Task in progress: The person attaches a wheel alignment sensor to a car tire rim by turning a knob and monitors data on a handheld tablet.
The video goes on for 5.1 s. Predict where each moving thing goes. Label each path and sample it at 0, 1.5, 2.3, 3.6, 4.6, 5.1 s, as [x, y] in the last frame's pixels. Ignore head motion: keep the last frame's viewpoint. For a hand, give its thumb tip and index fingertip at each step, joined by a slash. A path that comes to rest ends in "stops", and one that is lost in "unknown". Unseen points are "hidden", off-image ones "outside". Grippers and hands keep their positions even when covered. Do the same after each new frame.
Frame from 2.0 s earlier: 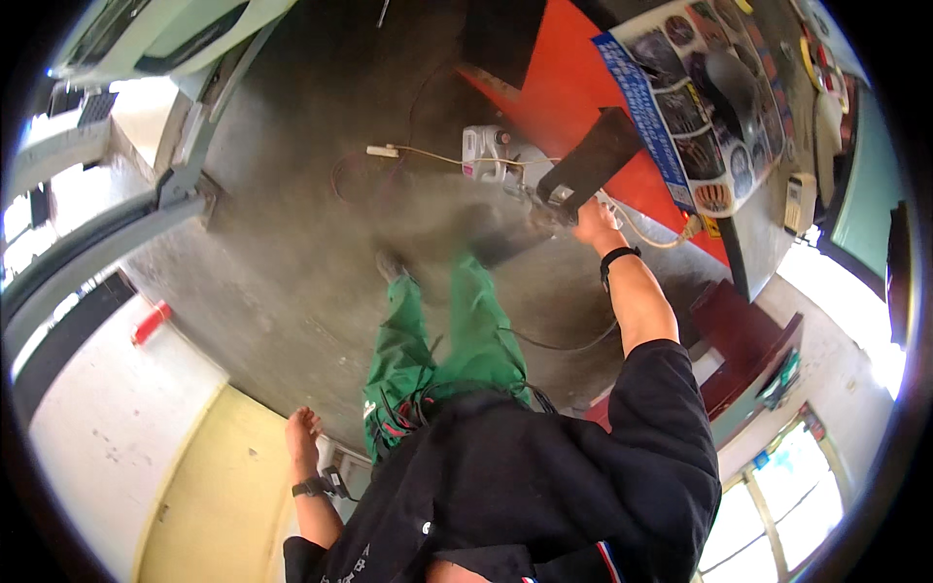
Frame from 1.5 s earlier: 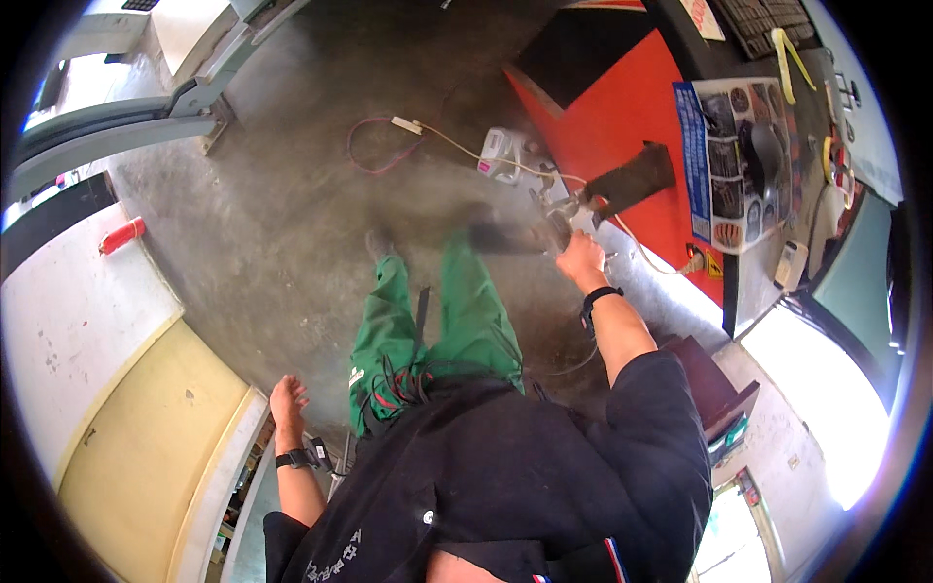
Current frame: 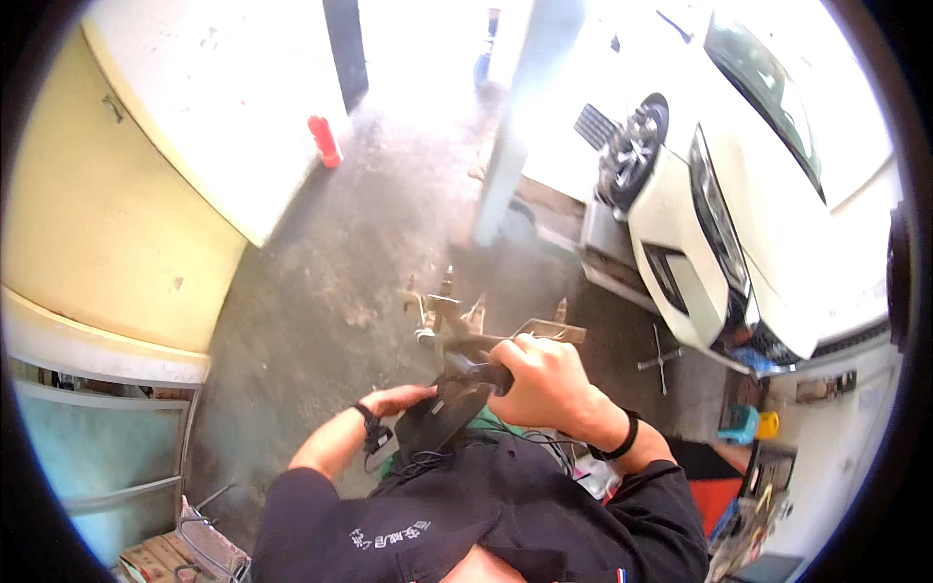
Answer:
silver wheel alignment clamp with black target plate: [464, 347] [410, 90] [503, 58] [578, 31] [585, 10] [581, 1]
left hand: [439, 387]/[441, 401] [366, 127]/[361, 140] [466, 68]/[457, 75] [549, 43]/[541, 49] [567, 20]/[561, 27] [563, 8]/[560, 12]
right hand: [499, 386]/[501, 362] [438, 62]/[440, 60] [522, 43]/[526, 43] [601, 18]/[601, 17] [604, 1]/outside outside

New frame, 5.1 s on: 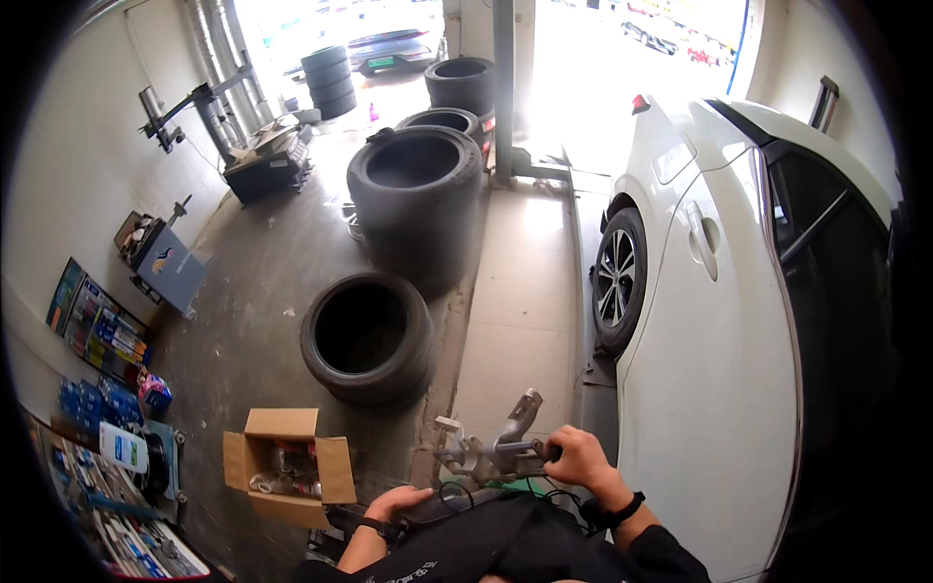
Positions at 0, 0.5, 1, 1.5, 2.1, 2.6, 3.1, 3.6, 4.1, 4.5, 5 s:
silver wheel alignment clamp with black target plate: [485, 458] [501, 356] [513, 295] [523, 270] [525, 248] [518, 233] [522, 227] [519, 232] stops
left hand: [431, 490]/[424, 506] [443, 392]/[433, 409] [449, 318]/[435, 334] [469, 283]/[452, 294] [483, 251]/[470, 259] [484, 234]/[476, 245] [490, 230]/[483, 240] [492, 233]/[481, 241] stops
right hand: [548, 458]/[550, 451] [552, 343]/[556, 336] [555, 286]/[559, 282] [569, 262]/[575, 261] [550, 241]/[559, 242] [546, 227]/[553, 230] [546, 223]/[554, 227] [542, 233]/[550, 237] [535, 233]/[543, 234] stops

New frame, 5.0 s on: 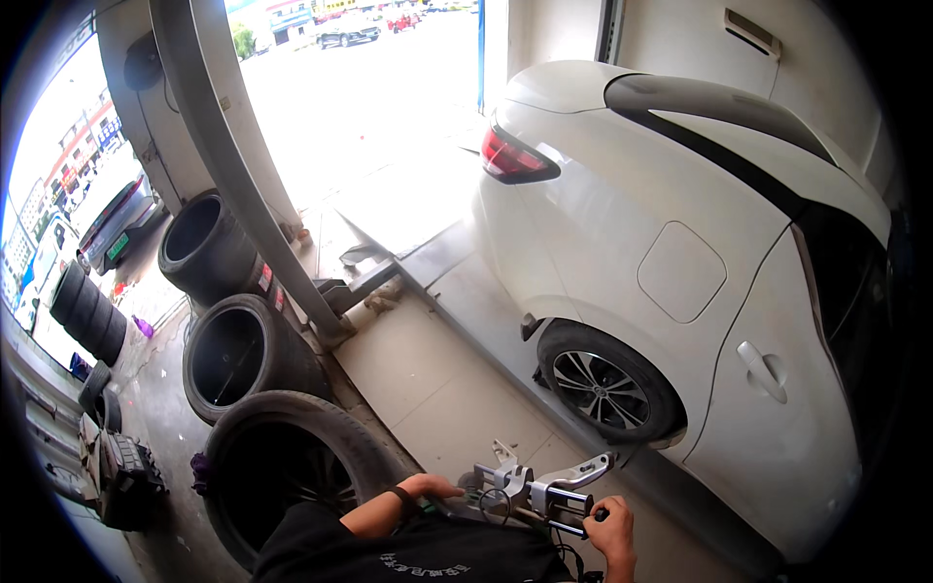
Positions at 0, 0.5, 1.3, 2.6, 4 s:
silver wheel alignment clamp with black target plate: [518, 487] [512, 488] [512, 503] [567, 440] [574, 425]
left hand: [462, 492]/[445, 497] [459, 491]/[442, 494] [446, 511]/[423, 515] [522, 477]/[514, 488] [550, 455]/[541, 466]
right hand: [592, 516]/[597, 512] [587, 511]/[594, 505] [582, 523]/[588, 516] [609, 425]/[610, 417] [616, 408]/[620, 403]

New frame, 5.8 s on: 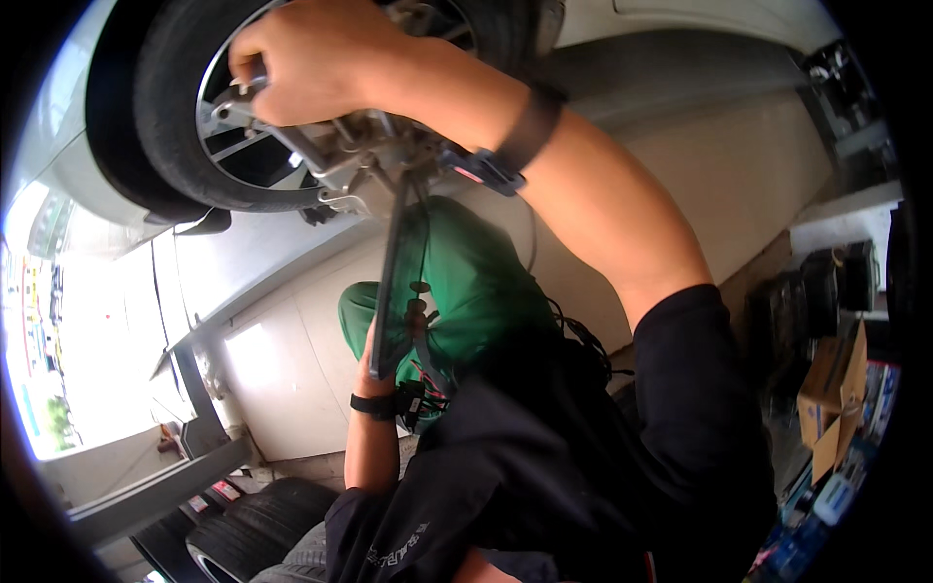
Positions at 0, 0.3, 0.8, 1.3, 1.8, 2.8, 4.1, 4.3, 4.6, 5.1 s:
silver wheel alignment clamp with black target plate: [367, 157] [358, 161] [357, 159] [358, 169] [356, 167] [356, 166] [359, 175] [357, 177] [361, 167] [357, 164]
left hand: [409, 296]/[423, 284] [408, 289]/[420, 280] [424, 271]/[445, 281] [422, 265]/[444, 280] [420, 269]/[443, 284] [433, 302]/[436, 282] [422, 271]/[448, 284] [422, 270]/[443, 276] [423, 269]/[442, 272] [425, 261]/[449, 267]
right hand: [274, 101]/[253, 82] [251, 128]/[233, 106] [262, 98]/[257, 73] [265, 91]/[255, 71] [260, 87]/[259, 64] [240, 68]/[240, 56] [246, 121]/[241, 71] [242, 111]/[243, 68] [259, 103]/[283, 29] [268, 91]/[275, 27]

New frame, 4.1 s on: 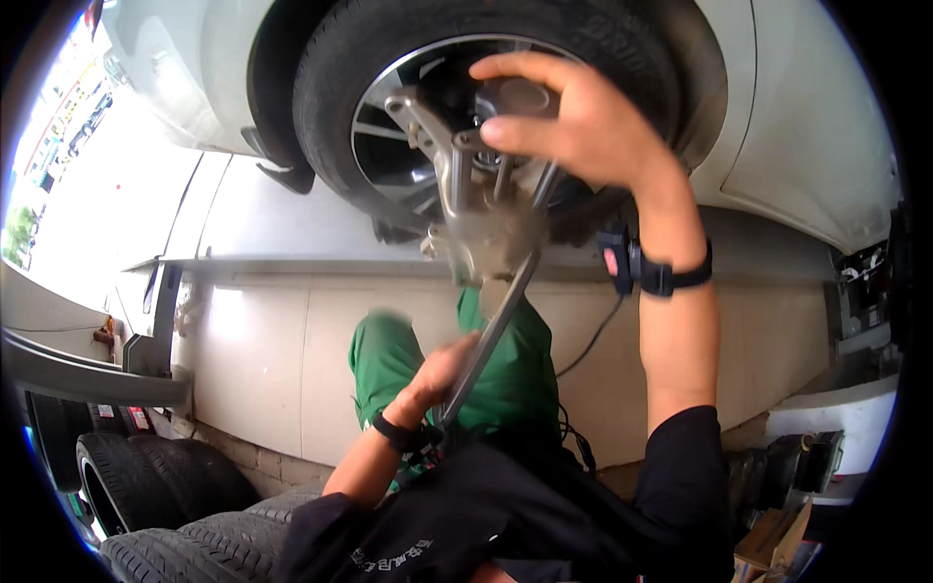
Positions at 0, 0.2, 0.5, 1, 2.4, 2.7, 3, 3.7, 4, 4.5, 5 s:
left hand: [471, 336]/[482, 357] [469, 335]/[480, 348] [470, 335]/[480, 344] [479, 329]/[492, 342] [482, 326]/[491, 346] [465, 339]/[483, 337] [463, 349]/[480, 340] [479, 350]/[490, 332] [464, 352]/[485, 338] [464, 348]/[493, 339] [475, 348]/[494, 328]
right hand: [487, 136]/[485, 82] [466, 117]/[481, 79] [479, 121]/[529, 74] [495, 119]/[531, 70] [484, 114]/[474, 88] [443, 95]/[466, 60] [460, 113]/[473, 86] [445, 107]/[463, 95] [473, 111]/[477, 100] [489, 102]/[476, 74] [475, 107]/[461, 65]

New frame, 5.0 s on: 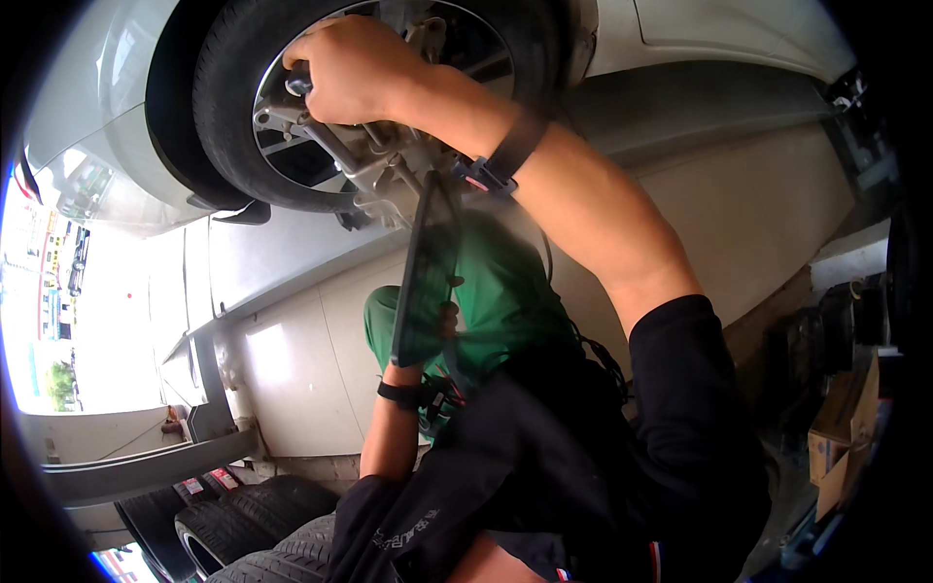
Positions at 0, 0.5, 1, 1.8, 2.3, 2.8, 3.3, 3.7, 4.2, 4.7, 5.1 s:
silver wheel alignment clamp with black target plate: [385, 172] [379, 171] [369, 194] [419, 175] [425, 175] [425, 182] [429, 177] [429, 177] [422, 176] stops
left hand: [437, 289]/[454, 264] [445, 293]/[459, 274] [418, 279]/[425, 273] [443, 216]/[402, 204] [440, 204]/[415, 201] [447, 214]/[441, 197] [441, 207]/[437, 197] [442, 211]/[442, 201] [440, 206]/[432, 195] [434, 208]/[437, 198] [431, 211]/[435, 205]
right hand: [317, 91]/[293, 67] [314, 91]/[309, 68] [325, 83]/[300, 65] [341, 86]/[314, 67] [352, 82]/[320, 63] [337, 111]/[303, 94] [350, 105]/[320, 82] [352, 83]/[321, 56] [338, 94]/[309, 71] [351, 98]/[323, 76] [334, 94]/[308, 73]

